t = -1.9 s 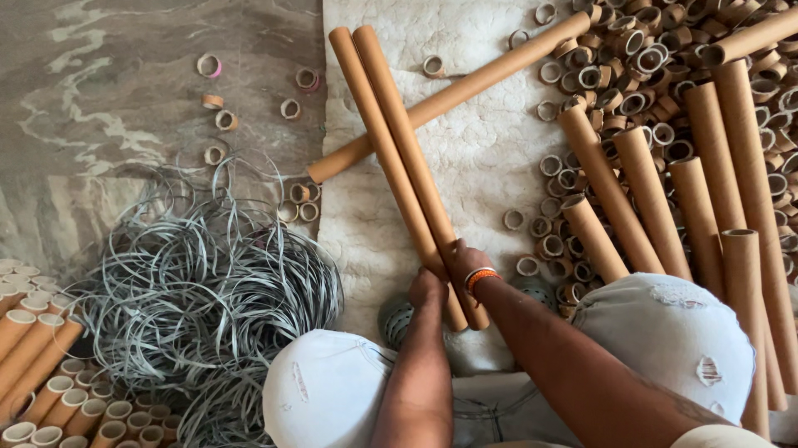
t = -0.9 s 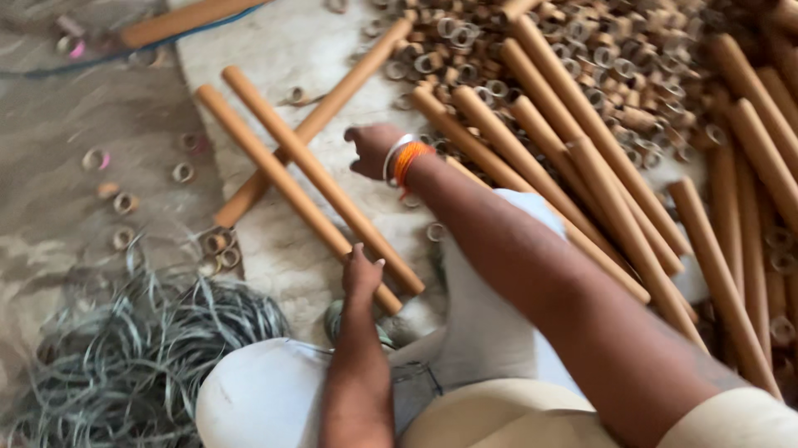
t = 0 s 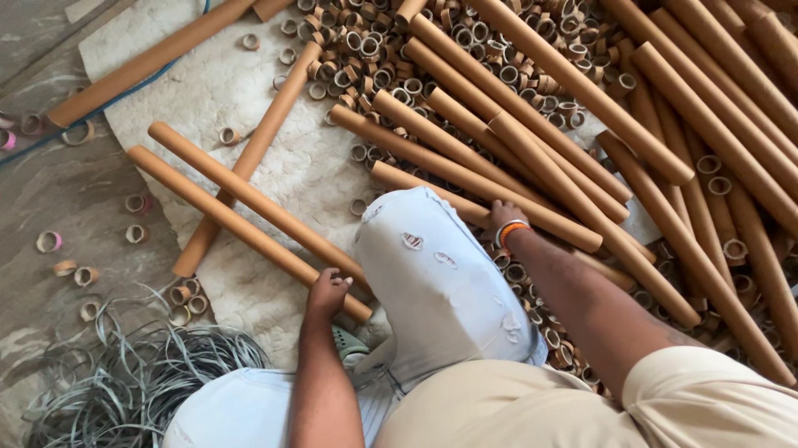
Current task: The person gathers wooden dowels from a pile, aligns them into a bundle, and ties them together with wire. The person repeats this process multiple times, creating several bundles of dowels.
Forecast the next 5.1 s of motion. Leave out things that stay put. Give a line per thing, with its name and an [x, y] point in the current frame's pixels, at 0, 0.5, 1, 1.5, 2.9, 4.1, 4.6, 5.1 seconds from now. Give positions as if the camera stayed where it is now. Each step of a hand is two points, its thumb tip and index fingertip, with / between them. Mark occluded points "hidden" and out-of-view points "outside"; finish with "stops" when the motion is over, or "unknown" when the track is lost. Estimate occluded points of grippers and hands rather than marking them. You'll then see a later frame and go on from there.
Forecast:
bundle of brown cardboard tubes: [256, 224] [263, 227] [241, 253] [257, 245] [245, 236] [246, 244] [250, 245] [255, 240]
brown cardboard tube: [499, 224] [425, 153] [263, 160] [295, 226] [262, 234] [252, 242] [270, 239] [278, 239]
brown cardboard tube: [464, 177] [464, 177] [464, 177] [464, 177] [464, 177] [308, 116] [284, 199] [298, 209]
left hand: [351, 280]/[337, 270] [357, 259]/[344, 250] [333, 262]/[309, 261] [353, 284]/[326, 279] [320, 279]/[296, 272] [324, 286]/[304, 281] [315, 289]/[293, 290] [313, 289]/[286, 296]
right hand: [488, 236]/[496, 212] [439, 170]/[448, 167] [222, 203]/[233, 180] [302, 280]/[312, 262] [264, 181]/[267, 175] [351, 173]/[355, 151] [320, 260]/[331, 237] [334, 251]/[345, 244]

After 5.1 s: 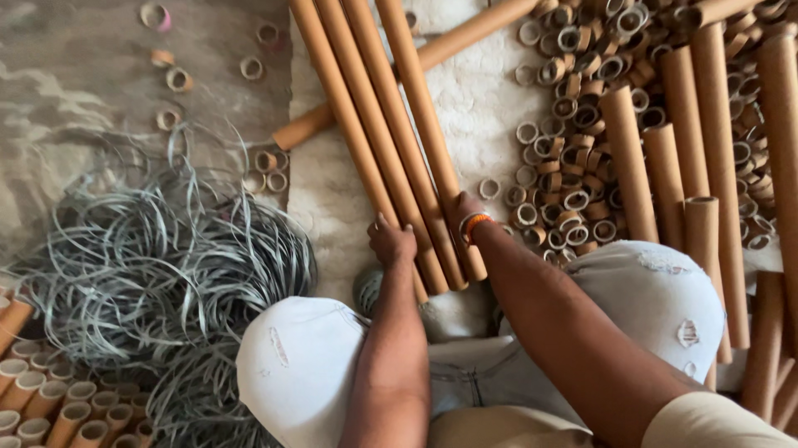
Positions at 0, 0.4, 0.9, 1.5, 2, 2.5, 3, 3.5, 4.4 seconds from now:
bundle of brown cardboard tubes: [380, 139] [387, 138] [390, 138] [378, 137] [383, 138] [392, 154] [405, 194] [373, 175] [374, 133]
brown cardboard tube: [379, 141] [377, 141] [380, 138] [372, 141] [374, 146] [382, 160] hidden hidden hidden
brown cardboard tube: [431, 131] [428, 132] [432, 133] [423, 125] [432, 132] [438, 147] [422, 157] [403, 169] [407, 120]
brown cardboard tube: [704, 292] [704, 292] [704, 292] [704, 292] [689, 343] [611, 334] [611, 193] [361, 147] [356, 135]
left hand: [410, 227]/[379, 215] [408, 227]/[378, 213] [417, 236]/[387, 217] [422, 237]/[408, 212] [415, 244]/[411, 225] [428, 237]/[423, 220] [485, 239]/[458, 176] [413, 211]/[395, 204] [384, 186]/[369, 188]
right hand: [448, 201]/[459, 200] [460, 202]/[463, 202] [449, 222]/[457, 215] [498, 141]/[513, 124] [631, 283]/[688, 279] [556, 273]/[576, 261] [465, 154]/[555, 28] [418, 178]/[409, 202] [397, 238]/[404, 224]

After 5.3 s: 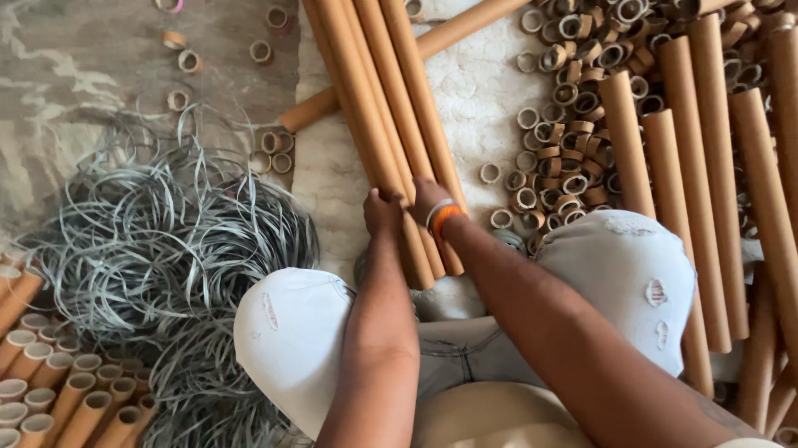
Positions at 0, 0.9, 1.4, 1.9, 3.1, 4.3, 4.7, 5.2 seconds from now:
bundle of brown cardboard tubes: [382, 128] [386, 128] [398, 130] [373, 150] [375, 136] [376, 139] [375, 141] [379, 147]
brown cardboard tube: [430, 118] [417, 104] [434, 108] hidden hidden hidden hidden hidden
brown cardboard tube: [372, 134] [412, 157] [432, 163] [394, 197] [356, 142] [381, 169] [405, 180] [409, 188]
brown cardboard tube: [642, 214] [620, 225] [602, 240] [605, 53] [390, 135] [384, 142] [384, 142] [386, 150]
brown cardboard tube: [677, 249] [677, 249] [677, 249] [677, 249] [677, 249] [677, 249] [677, 249] [635, 272]
left hand: [398, 191]/[387, 192] [409, 212]/[396, 193] [421, 205]/[407, 186] [434, 202]/[421, 178] [400, 208]/[383, 201] [404, 211]/[379, 192] [413, 230]/[404, 219] [418, 234]/[408, 224]
right hand: [403, 204]/[415, 179] [618, 276]/[633, 264] [581, 269]/[591, 261] [574, 80]/[588, 63] [405, 185]/[412, 164] [497, 126]/[500, 110] [593, 212]/[632, 201] [618, 263]/[646, 246]

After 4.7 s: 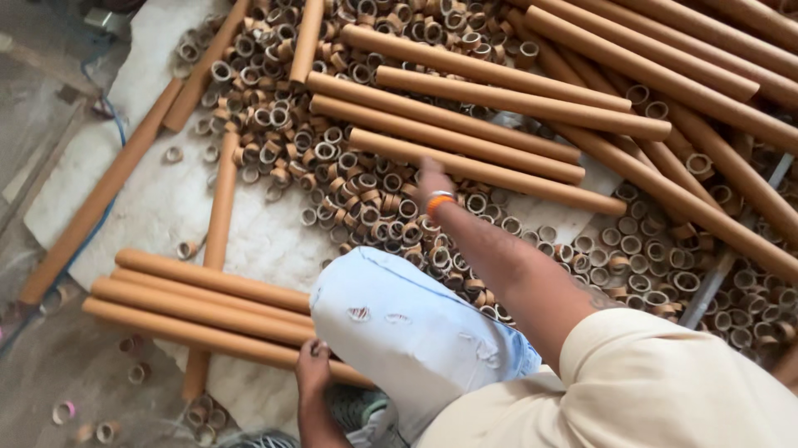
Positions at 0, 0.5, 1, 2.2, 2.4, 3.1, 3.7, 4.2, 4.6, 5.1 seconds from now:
bundle of brown cardboard tubes: [234, 321] [242, 320] [248, 334] [248, 343] [253, 332] [256, 315] [258, 301] [251, 302] [236, 314] [230, 315]
brown cardboard tube: [227, 340] [239, 343] [241, 353] hidden hidden hidden hidden hidden hidden hidden
brown cardboard tube: [234, 317] [242, 319] [247, 330] hidden hidden hidden hidden hidden hidden hidden
brown cardboard tube: [486, 172] [491, 186] [439, 221] [253, 315] [254, 309] [262, 293] [265, 281] [256, 283] [247, 294] [239, 295]
left hand: [327, 337]/[319, 335] [333, 335]/[326, 334] [316, 327]/[299, 325] [282, 316]/[283, 315] [292, 312]/[283, 316] [317, 343]/[309, 353] [320, 342]/[310, 349] [309, 329]/[286, 348] [328, 335]/[323, 330] [324, 346]/[320, 343]
right hand: [413, 192]/[427, 158] [481, 191]/[484, 161] [405, 222]/[400, 212] [327, 349]/[320, 320] [335, 340]/[328, 308] [328, 323]/[319, 298] [341, 313]/[341, 289] [302, 314]/[314, 305] [264, 226]/[275, 213] [463, 167]/[481, 135]

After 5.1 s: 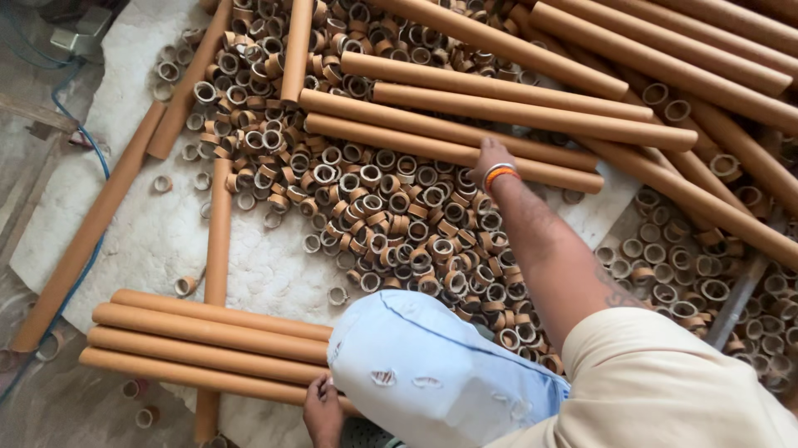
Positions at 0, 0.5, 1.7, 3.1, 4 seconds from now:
bundle of brown cardboard tubes: [227, 355] [237, 353] [239, 395] [250, 373] [241, 365]
brown cardboard tube: [453, 153] [465, 161] [286, 237] [233, 397] [223, 393]
brown cardboard tube: [449, 131] [461, 139] [371, 274] stops
left hand: [331, 378]/[326, 373] [327, 384]/[325, 380] [322, 365]/[315, 358] [299, 378]/[277, 386] [299, 383]/[271, 393]
right hand: [467, 174]/[486, 138] [472, 179]/[490, 138] [305, 247]/[307, 215] [338, 411]/[342, 389] [219, 402]/[210, 375]

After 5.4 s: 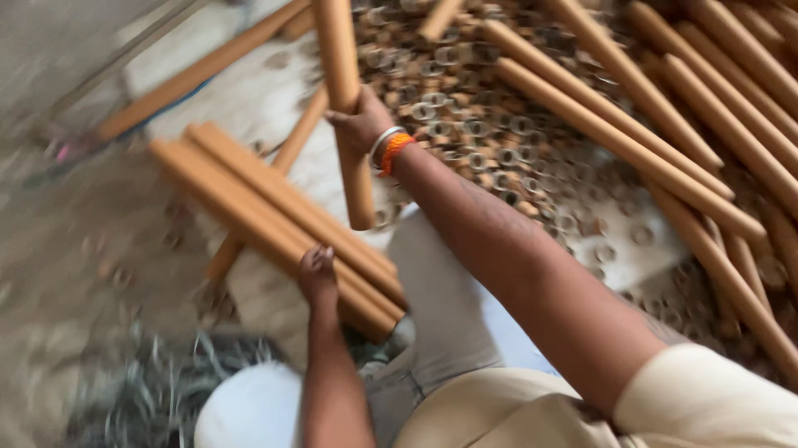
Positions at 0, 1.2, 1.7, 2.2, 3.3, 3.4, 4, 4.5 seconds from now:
bundle of brown cardboard tubes: [282, 233] [289, 231] [282, 223] [283, 203] [287, 218] [287, 218] [270, 245] [287, 235]
brown cardboard tube: [272, 239] [290, 233] [274, 233] [272, 219] hidden hidden hidden hidden
brown cardboard tube: [345, 100] [296, 217] [290, 214] [292, 195] hidden hidden hidden hidden
brown cardboard tube: [630, 149] [630, 149] [630, 149] [630, 149] [501, 133] [457, 103] [242, 209] [282, 229]
left hand: [330, 250]/[322, 248] [336, 267]/[315, 269] [336, 265]/[314, 261] [383, 273]/[375, 259] [374, 241]/[365, 233] [374, 230]/[363, 221] [296, 231]/[288, 229] [312, 231]/[307, 238]
right hand: [327, 114]/[345, 98] [349, 267]/[355, 247] [287, 180]/[288, 158] [542, 137]/[569, 122] [476, 142]/[491, 122] [434, 114]/[446, 78] [283, 225]/[308, 201] [339, 289]/[349, 263]

